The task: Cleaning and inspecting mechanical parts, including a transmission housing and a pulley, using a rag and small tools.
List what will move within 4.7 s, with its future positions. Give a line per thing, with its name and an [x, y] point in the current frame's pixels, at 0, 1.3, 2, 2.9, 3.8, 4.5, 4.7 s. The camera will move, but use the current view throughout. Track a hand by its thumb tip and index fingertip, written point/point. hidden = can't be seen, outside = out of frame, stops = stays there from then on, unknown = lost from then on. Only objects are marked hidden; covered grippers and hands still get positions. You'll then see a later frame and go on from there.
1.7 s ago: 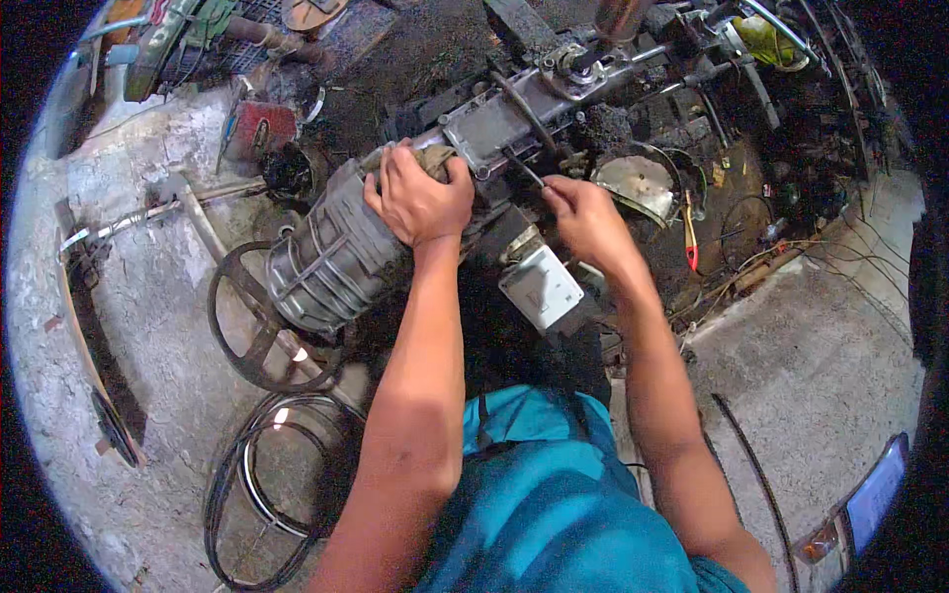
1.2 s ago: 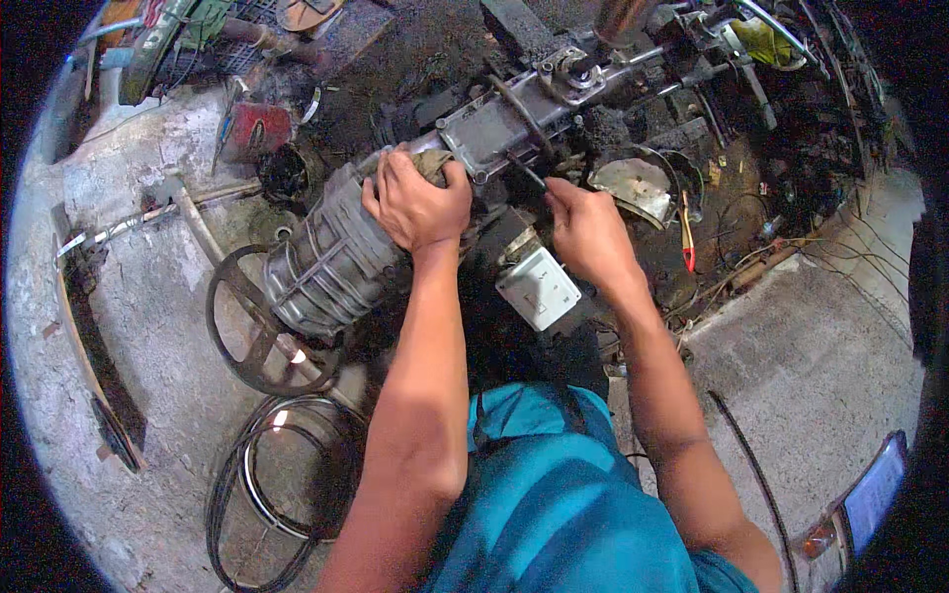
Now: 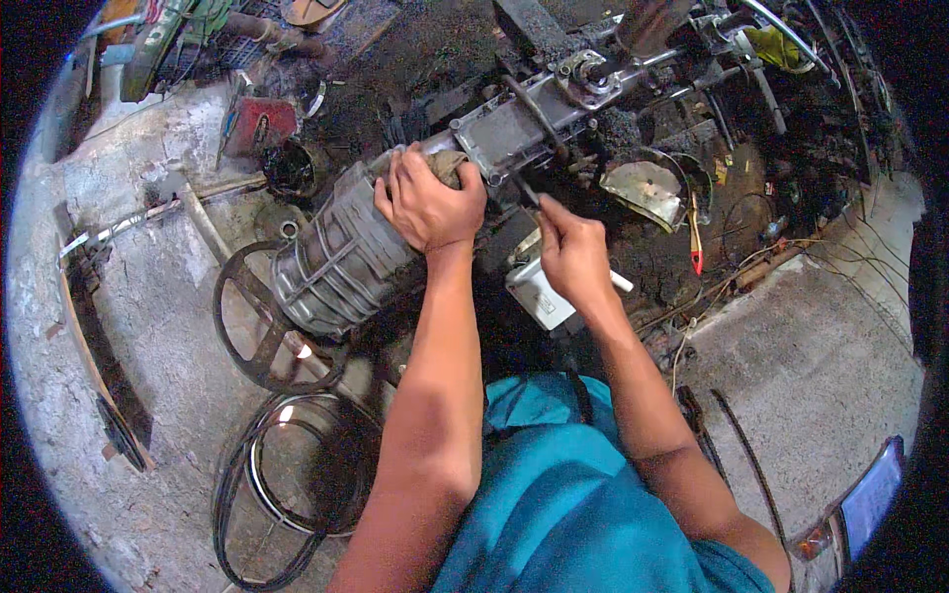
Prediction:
long thin metal rod: [558, 228] [554, 220] [571, 222] [555, 219] [576, 220] [565, 222] [560, 227]
right hand: [543, 218]/[538, 197] [544, 214]/[543, 196] [558, 201]/[556, 193] stops

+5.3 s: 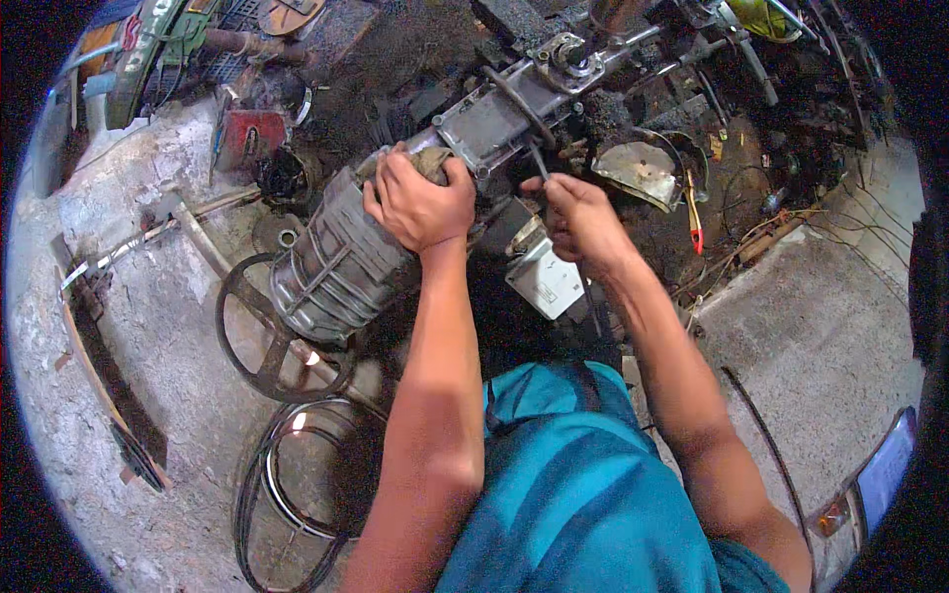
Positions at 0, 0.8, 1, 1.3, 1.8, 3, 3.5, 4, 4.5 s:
long thin metal rod: [564, 225] [554, 231] [554, 232] [563, 221] [575, 218] [575, 221] [544, 229] [561, 233] [564, 222]
right hand: [545, 184]/[523, 192] [544, 181]/[525, 187] [543, 185]/[522, 192] [543, 183]/[525, 192] [549, 178]/[529, 187] [547, 185]/[530, 193] [525, 198]/[511, 204] [530, 195]/[511, 206] [543, 185]/[522, 199]

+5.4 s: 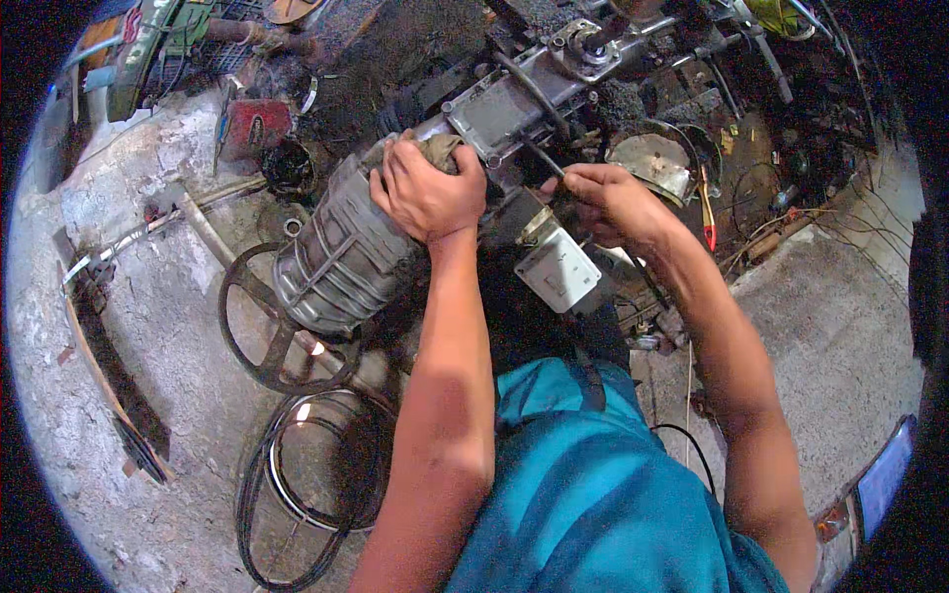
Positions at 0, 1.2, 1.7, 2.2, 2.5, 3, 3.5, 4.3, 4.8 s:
long thin metal rod: [598, 213] [573, 216] [554, 243] [557, 232] [552, 227] [539, 217] [515, 212] [557, 258] [567, 228]
right hand: [561, 176]/[543, 192] [547, 181]/[526, 194] [546, 188]/[524, 198] [541, 188]/[522, 202] [537, 188]/[517, 196] [526, 187]/[520, 181] [511, 184]/[505, 180] [537, 187]/[520, 199] [541, 187]/[524, 199]

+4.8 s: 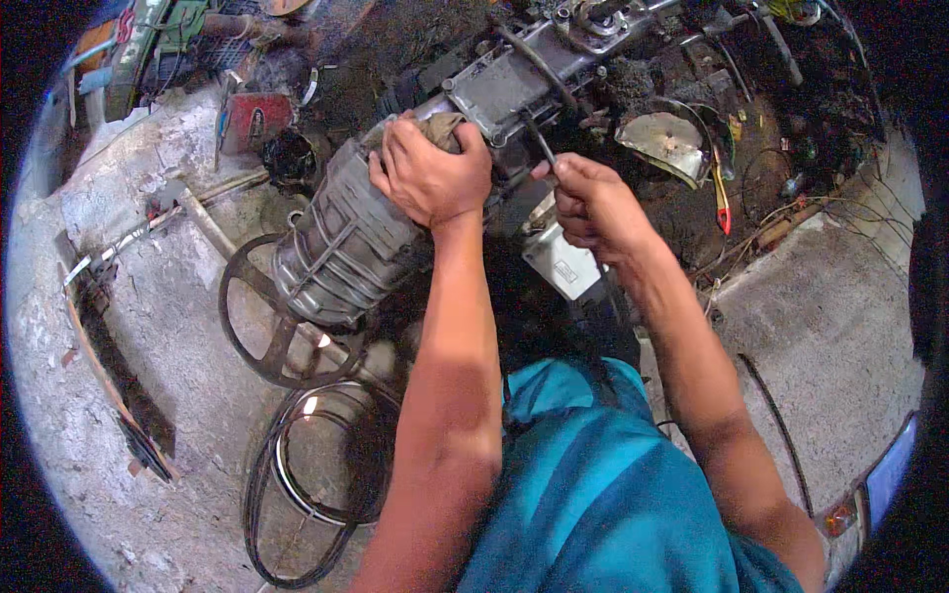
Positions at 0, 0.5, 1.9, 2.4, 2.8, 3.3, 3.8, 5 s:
long thin metal rod: [578, 209] [580, 217] [662, 145] [663, 154] stops
dirty olive-brown rag: [440, 132] [438, 133] [594, 252] [599, 261] [615, 261] [585, 243] [422, 135] [425, 126]
paintbrush with red-tipped handle: [721, 191] [721, 191] hidden [708, 170] [706, 176] [753, 214] [562, 183] [555, 169]
left hand: [452, 125]/[410, 118] [451, 125]/[408, 117] [571, 233]/[565, 221] [580, 243]/[575, 235] [606, 242]/[596, 234] [564, 224]/[552, 219] [412, 130]/[376, 128] [416, 123]/[383, 127]
right hand: [550, 168]/[532, 180] [548, 161]/[535, 183] [686, 167]/[676, 141] [705, 167]/[711, 151] [704, 173]/[695, 169] [750, 221]/[741, 209] [559, 186]/[561, 179] [571, 161]/[561, 184]

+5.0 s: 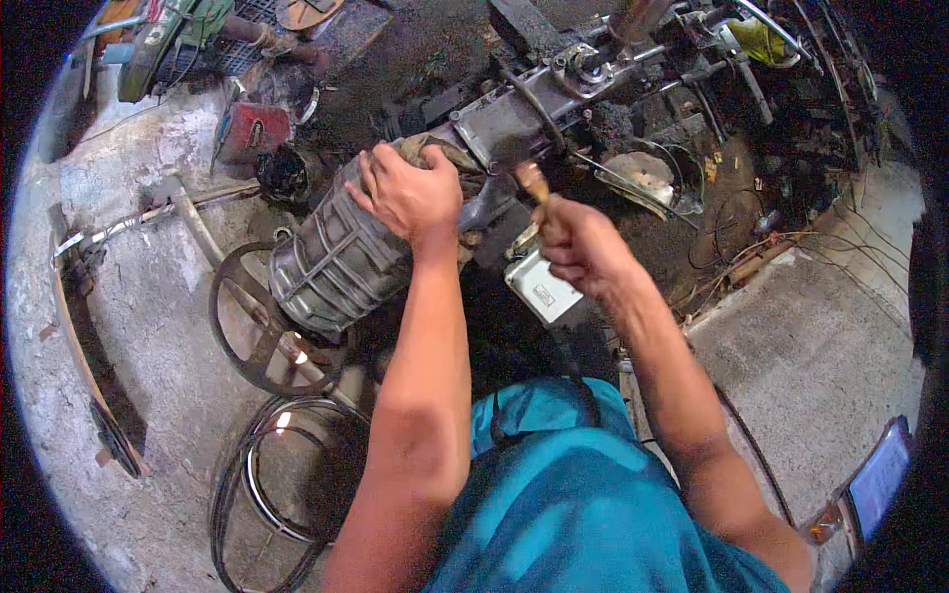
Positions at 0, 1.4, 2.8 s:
paintbrush with red-tipped handle: [541, 197] [572, 181] [536, 204]
right hand: [555, 192]/[545, 212] [561, 203]/[561, 183] [544, 198]/[533, 217]

